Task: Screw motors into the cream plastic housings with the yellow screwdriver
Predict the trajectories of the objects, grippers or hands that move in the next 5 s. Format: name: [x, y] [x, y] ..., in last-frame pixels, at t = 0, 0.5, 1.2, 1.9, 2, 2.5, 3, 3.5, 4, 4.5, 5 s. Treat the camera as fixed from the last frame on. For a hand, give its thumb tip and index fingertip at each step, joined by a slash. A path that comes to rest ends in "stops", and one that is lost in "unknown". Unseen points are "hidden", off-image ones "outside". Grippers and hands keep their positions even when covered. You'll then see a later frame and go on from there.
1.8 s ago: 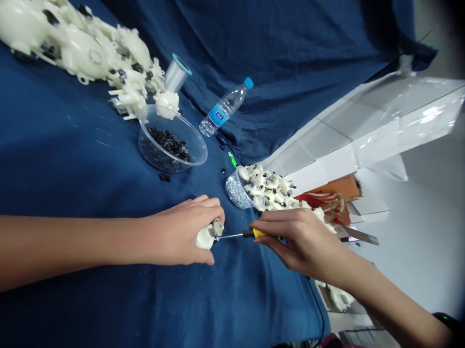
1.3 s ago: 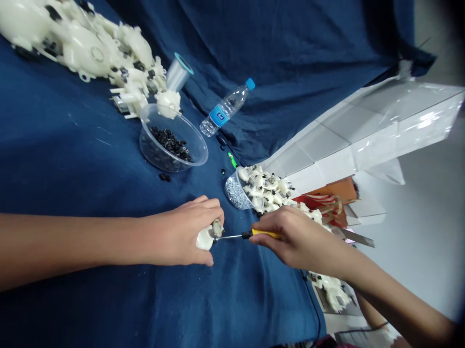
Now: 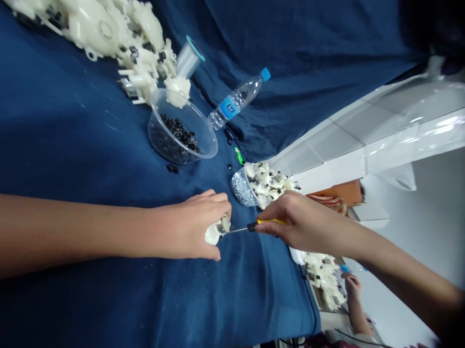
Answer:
yellow screwdriver: [259, 224] [264, 228] [261, 225] [264, 228] [264, 228] [263, 235] [266, 235] [266, 237] [265, 239] [264, 234] [263, 225]
left hand: [218, 258]/[223, 231] [218, 259]/[225, 232] [220, 257]/[223, 230] [221, 259]/[225, 229] [222, 258]/[225, 229] [216, 253]/[225, 230] [220, 252]/[224, 230] [222, 251]/[226, 230] [224, 251]/[226, 230] [222, 252]/[227, 230] [226, 251]/[228, 231]
right hand: [256, 226]/[282, 236] [268, 236]/[265, 236] [255, 225]/[263, 237] [264, 233]/[258, 234] [262, 231]/[257, 234] [255, 234]/[273, 248] [263, 241]/[255, 235] [268, 242]/[257, 241] [272, 245]/[262, 247] [270, 240]/[259, 242] [264, 230]/[254, 228]

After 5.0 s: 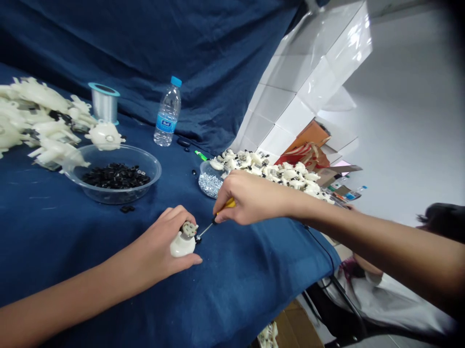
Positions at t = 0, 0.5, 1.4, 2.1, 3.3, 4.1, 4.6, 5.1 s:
yellow screwdriver: [219, 214] [218, 217] [221, 209] [231, 200] [236, 208] [238, 213] [239, 215] [236, 223]
left hand: [199, 251]/[196, 234] [199, 250]/[195, 233] [197, 255]/[195, 234] [196, 249]/[201, 219] [197, 253]/[197, 232] stops
right hand: [222, 216]/[213, 220] [217, 216]/[215, 216] [224, 218]/[220, 202] [223, 205]/[227, 178] [236, 210]/[246, 193] [231, 213]/[250, 200] [236, 217]/[260, 183] [237, 230]/[229, 219]

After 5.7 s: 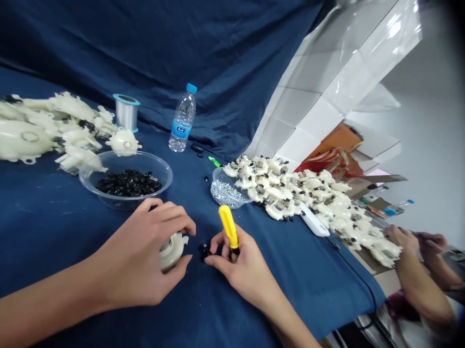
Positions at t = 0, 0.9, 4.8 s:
yellow screwdriver: [232, 239] [259, 267] [232, 239]
left hand: [188, 250]/[194, 238] [201, 243]/[208, 258] unknown
right hand: [205, 259]/[216, 248] [211, 262]/[241, 274] [213, 255]/[210, 231]

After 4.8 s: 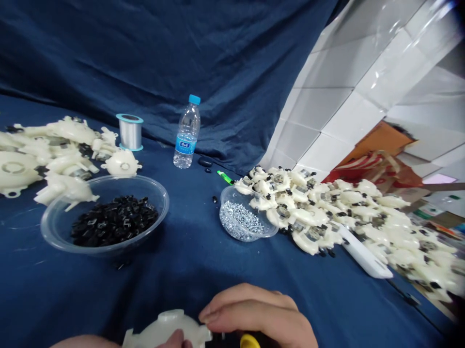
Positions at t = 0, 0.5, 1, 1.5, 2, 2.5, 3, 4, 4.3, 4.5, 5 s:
yellow screwdriver: [248, 341] [243, 333] outside [231, 308] [227, 297] [227, 298] [227, 299] [293, 239] [270, 254] [261, 257] [256, 264]
cream plastic housing with motor: hidden hidden [173, 342] outside [178, 347] [176, 344] [176, 345] [175, 344] [175, 346] outside [177, 345]
right hand: outside/[207, 327] [209, 347]/[204, 313] outside/[198, 334] [198, 340]/[211, 308] [199, 315]/[209, 307] [197, 332]/[207, 306] [200, 319]/[207, 309] [324, 203]/[310, 216] [281, 211]/[280, 251] [273, 218]/[271, 253] [264, 231]/[267, 262]

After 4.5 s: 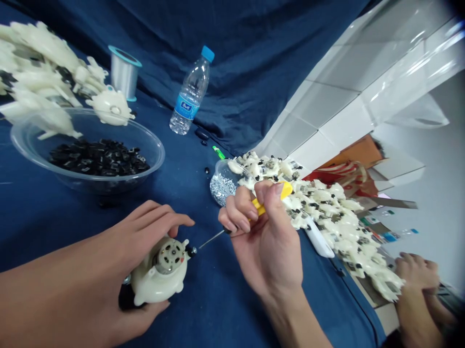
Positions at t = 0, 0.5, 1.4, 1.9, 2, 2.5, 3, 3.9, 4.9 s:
yellow screwdriver: [256, 208] [252, 211] [240, 212] [236, 224] [236, 227] [225, 225] [224, 226] [231, 225] [221, 230]
cream plastic housing with motor: [161, 274] [162, 273] [165, 269] [165, 270] [164, 270] [167, 269] [168, 268] [175, 265] [171, 262]
left hand: [163, 276]/[194, 223] [161, 282]/[194, 226] [162, 278]/[195, 232] [161, 284]/[170, 267] [164, 288]/[174, 268] [169, 293]/[177, 263] [166, 293]/[170, 272] [165, 278]/[182, 248] [166, 285]/[174, 264]
right hand: [277, 175]/[266, 206] [268, 181]/[261, 212] [282, 184]/[254, 183] [243, 225]/[256, 202] [243, 231]/[250, 216] [248, 214]/[226, 224] [242, 214]/[239, 229] [237, 222]/[244, 234] [232, 229]/[222, 228]

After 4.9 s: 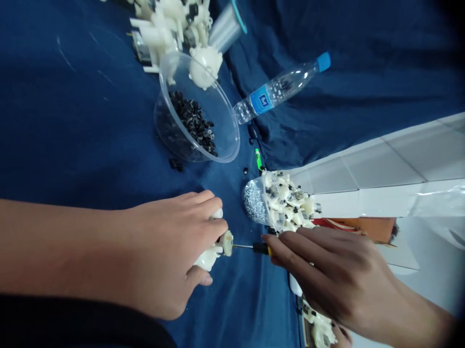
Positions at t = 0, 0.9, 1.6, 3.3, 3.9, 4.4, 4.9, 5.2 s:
yellow screwdriver: [267, 249] [268, 249] [268, 254] [267, 254] [271, 260] [272, 252] [272, 254] [266, 243]
cream plastic housing with motor: [212, 249] [210, 250] [200, 249] hidden [207, 253] stops
left hand: [206, 268]/[212, 252] [207, 265]/[208, 250] [203, 260]/[220, 234] unknown
right hand: [283, 257]/[267, 247] [283, 253]/[273, 259] [292, 263]/[262, 249] [271, 279]/[260, 245] [280, 269]/[266, 270] [276, 269]/[268, 245] [280, 258]/[272, 265] [264, 246]/[267, 254]

